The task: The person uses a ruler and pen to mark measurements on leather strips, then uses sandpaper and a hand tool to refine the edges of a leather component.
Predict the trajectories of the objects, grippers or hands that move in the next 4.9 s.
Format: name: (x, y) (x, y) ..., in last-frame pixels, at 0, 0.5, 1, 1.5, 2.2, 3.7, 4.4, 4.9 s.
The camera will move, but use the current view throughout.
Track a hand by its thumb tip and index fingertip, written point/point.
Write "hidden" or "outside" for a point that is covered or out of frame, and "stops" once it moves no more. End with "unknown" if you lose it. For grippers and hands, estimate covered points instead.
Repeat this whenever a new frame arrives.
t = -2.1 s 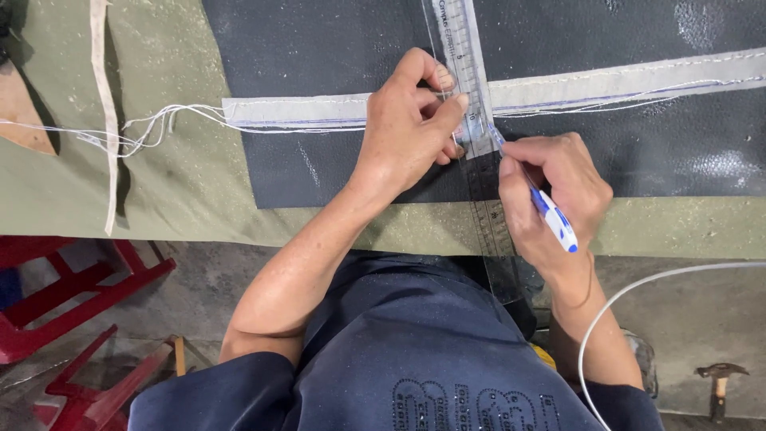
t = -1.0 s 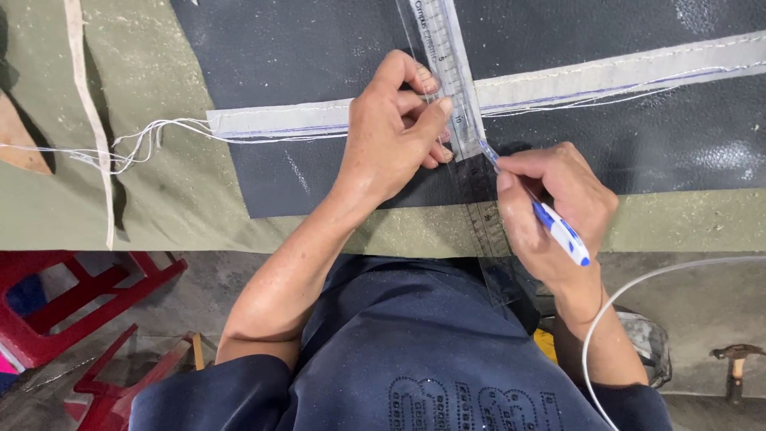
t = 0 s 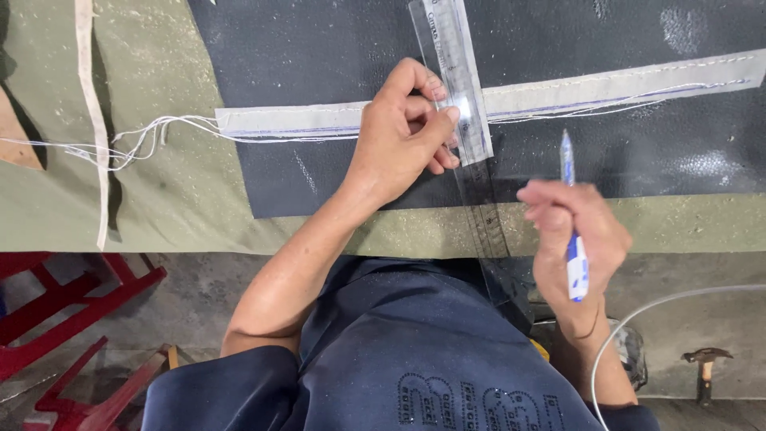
blue and white pen: (573, 218) (667, 185) (600, 187) (555, 172) (625, 226) (765, 159) outside outside
clear plastic ruler: (470, 150) (617, 74) (681, 99) (681, 99) (681, 99) (695, 57) outside hidden
gray leather strip with pen lines: (457, 14) (457, 14) outside outside (423, 66) (447, 55) (441, 61) (441, 61)
left hand: (456, 112)/(438, 104) (451, 56)/(444, 43) outside (512, 100)/(507, 60) outside (209, 67)/(184, 64) (211, 71)/(190, 66) (211, 70)/(191, 66)
right hand: (554, 204)/(533, 188) (607, 168)/(631, 177) (561, 164)/(588, 153) (508, 148)/(526, 150) (578, 210)/(593, 213) (704, 129)/(746, 139) outside outside

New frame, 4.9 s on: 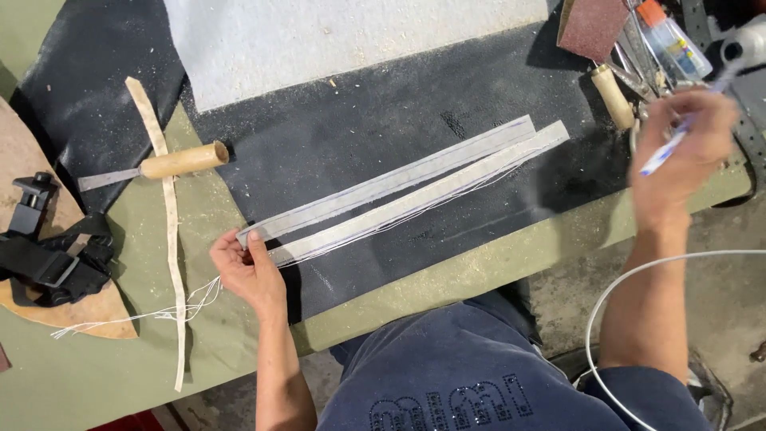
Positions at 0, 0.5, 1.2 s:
blue and white pen: (685, 125) (543, 132) (574, 151)
left hand: (251, 233)/(238, 234) (248, 233)/(235, 234) (290, 249)/(277, 237)
right hand: (655, 98)/(666, 103) (511, 134)/(531, 127) (542, 139)/(561, 140)

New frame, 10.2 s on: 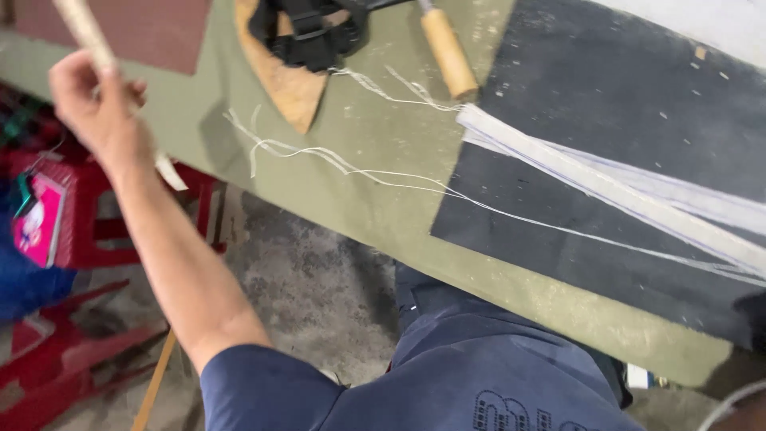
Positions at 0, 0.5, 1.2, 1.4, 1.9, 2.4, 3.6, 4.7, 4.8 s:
thin beige leather strip: (84, 30) (213, 20) (421, 3) (504, 74) (545, 136) (595, 195) (749, 259) (659, 176) (642, 185)

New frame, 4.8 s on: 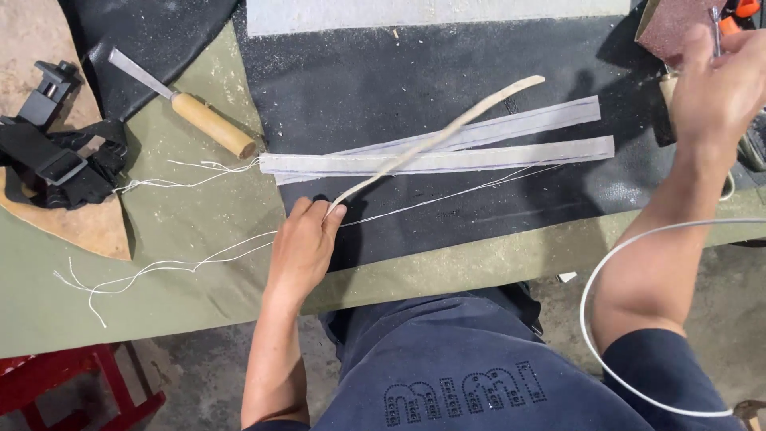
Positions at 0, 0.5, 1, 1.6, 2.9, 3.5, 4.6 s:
gray leather strip with pen lines: (443, 138) (443, 138) (443, 138) (443, 138) (443, 138) (443, 138) (348, 219)
stitched gray leather strip with white threads: (440, 160) (440, 160) (440, 160) (440, 160) (440, 160) (436, 164) (357, 234)
thin beige leather strip: (419, 147) (414, 148) (405, 127) (471, 86) (419, 73) (424, 74) (427, 70)
folded reddish sandpaper: (673, 26) outside (624, 14) (576, 42) (478, 127) (389, 103) (465, 172)
left hand: (339, 207)/(325, 235) (331, 217)/(329, 234) (344, 219)/(355, 209) (411, 182)/(425, 161) (384, 180)/(364, 132) (375, 187)/(365, 157) (245, 225)/(255, 221)
right hand: (698, 30)/(719, 45) (663, 14)/(678, 23) (642, 33)/(643, 43) (591, 68)/(610, 26) (498, 128)/(490, 104) (403, 106)/(400, 92) (488, 183)/(497, 170)

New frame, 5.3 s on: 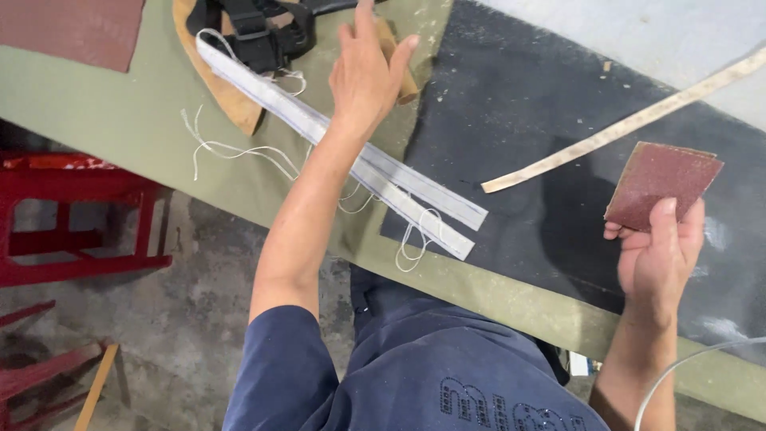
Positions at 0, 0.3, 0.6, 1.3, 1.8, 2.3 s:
thin beige leather strip: (634, 122) (634, 122) (634, 122) (689, 104) (673, 109) outside
folded reddish sandpaper: (662, 187) (711, 199) (735, 201) (714, 201) (619, 218) (607, 219)
wooden-handled chisel: (383, 34) (406, 45) (602, 187) (661, 185) stops
left hand: (407, 37)/(372, 2) (419, 74)/(409, 32) (574, 230)/(595, 199) (566, 148)/(573, 135) (523, 95)/(544, 91) (507, 14)/(518, 0)
right hand: (669, 198)/(667, 179) (720, 210)/(714, 194) (742, 214)/(737, 197) (698, 214)/(718, 192) (604, 232)/(608, 221) (591, 233)/(597, 220)

